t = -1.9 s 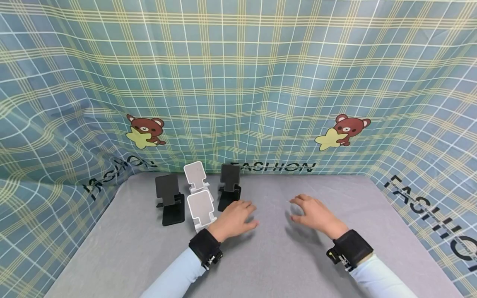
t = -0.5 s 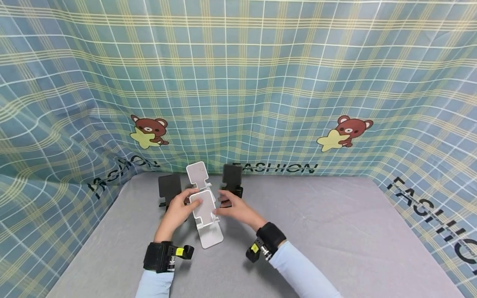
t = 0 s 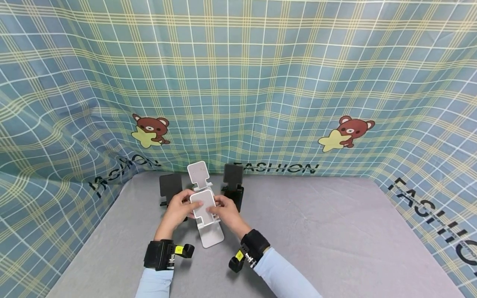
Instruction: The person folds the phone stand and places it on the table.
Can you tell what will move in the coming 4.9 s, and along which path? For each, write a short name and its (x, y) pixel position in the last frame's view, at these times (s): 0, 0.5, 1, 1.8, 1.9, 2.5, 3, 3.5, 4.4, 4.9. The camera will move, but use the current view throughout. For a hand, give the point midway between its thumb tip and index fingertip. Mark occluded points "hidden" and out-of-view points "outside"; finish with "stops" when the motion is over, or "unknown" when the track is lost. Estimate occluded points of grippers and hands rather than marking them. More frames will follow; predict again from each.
white phone stand: (206, 218) (210, 216) (232, 210) (261, 209) (262, 207) (264, 203) (260, 204) (262, 206) (265, 213) (265, 213)
left hand: (200, 200) (202, 199) (224, 192) (245, 185) (235, 182) (257, 209) (255, 212) (257, 213) (260, 217) (260, 217)
right hand: (209, 206) (212, 207) (233, 200) (263, 198) (265, 196) (268, 193) (266, 194) (261, 197) stops

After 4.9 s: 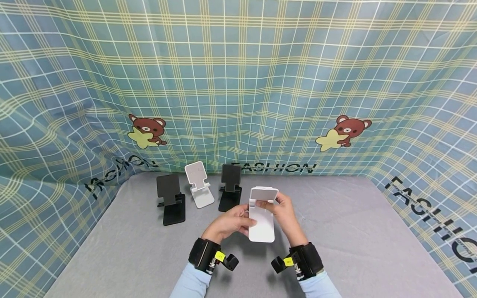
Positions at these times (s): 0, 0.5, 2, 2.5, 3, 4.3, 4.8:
white phone stand: (262, 214) (261, 217) (250, 213) (250, 213) (251, 212) (257, 211) (257, 212)
left hand: (258, 217) (259, 220) (247, 211) (248, 209) stops
right hand: (260, 198) (267, 187) (245, 219) (244, 222) (269, 191) (265, 199) (264, 201)

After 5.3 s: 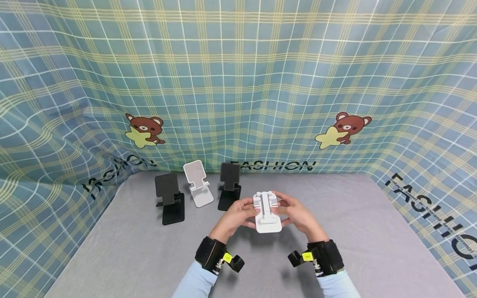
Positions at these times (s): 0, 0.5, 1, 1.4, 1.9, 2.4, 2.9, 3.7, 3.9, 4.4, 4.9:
white phone stand: (267, 212) (293, 222) (298, 228) (296, 228) stops
black phone stand: (230, 186) (230, 186) (230, 186) (230, 186) (230, 186) (230, 186) (229, 186) (229, 187) (230, 188) (244, 187) (256, 207)
left hand: (260, 208) (288, 221) (292, 228) (290, 229) (290, 228) (272, 215) (228, 171) (227, 172) (229, 172) (242, 169) (253, 187)
right hand: (274, 201) (299, 214) (307, 222) (307, 223) (306, 223) (302, 212) (272, 177) (238, 172) (240, 171) (252, 169) (265, 185)

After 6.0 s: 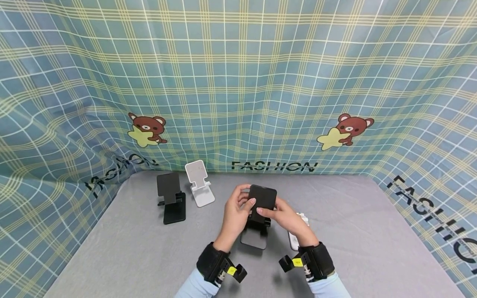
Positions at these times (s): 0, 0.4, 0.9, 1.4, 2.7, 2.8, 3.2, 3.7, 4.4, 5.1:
left hand: (254, 194) (247, 188) (256, 205) (258, 210) (255, 209) (254, 210) (253, 209) (253, 210) (253, 207) (253, 206)
right hand: (258, 203) (262, 199) (264, 200) (261, 202) (260, 201) (261, 200) (267, 183) (258, 189) (256, 203) (250, 222)

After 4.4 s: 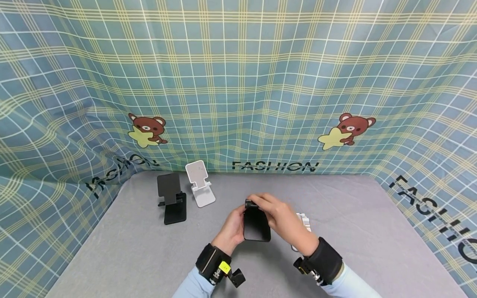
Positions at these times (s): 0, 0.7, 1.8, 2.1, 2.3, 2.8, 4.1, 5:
black phone stand: (257, 221) (255, 218) (253, 215) (254, 216) (254, 217) (254, 216) (269, 233) (267, 232)
left hand: (254, 208) (253, 206) (249, 201) (250, 199) (254, 204) (255, 208) (265, 224) (265, 225)
right hand: (256, 204) (250, 223) (263, 209) (264, 209) (265, 208) (265, 211) (281, 229) (280, 236)

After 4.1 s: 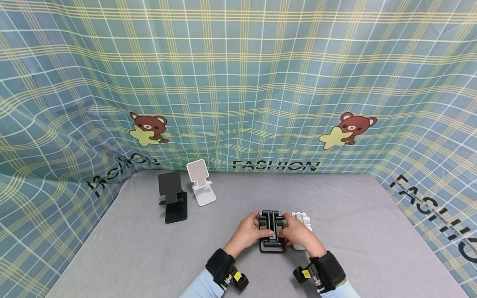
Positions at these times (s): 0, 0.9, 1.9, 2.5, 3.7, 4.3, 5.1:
white phone stand: (200, 183) (200, 183) (200, 183) (201, 182) (204, 181) (233, 182) (259, 202)
left hand: (266, 223) (266, 224) (213, 186) (197, 183) (197, 177) (223, 172) (249, 188)
right hand: (282, 228) (281, 235) (252, 196) (217, 182) (212, 180) (242, 174) (264, 191)

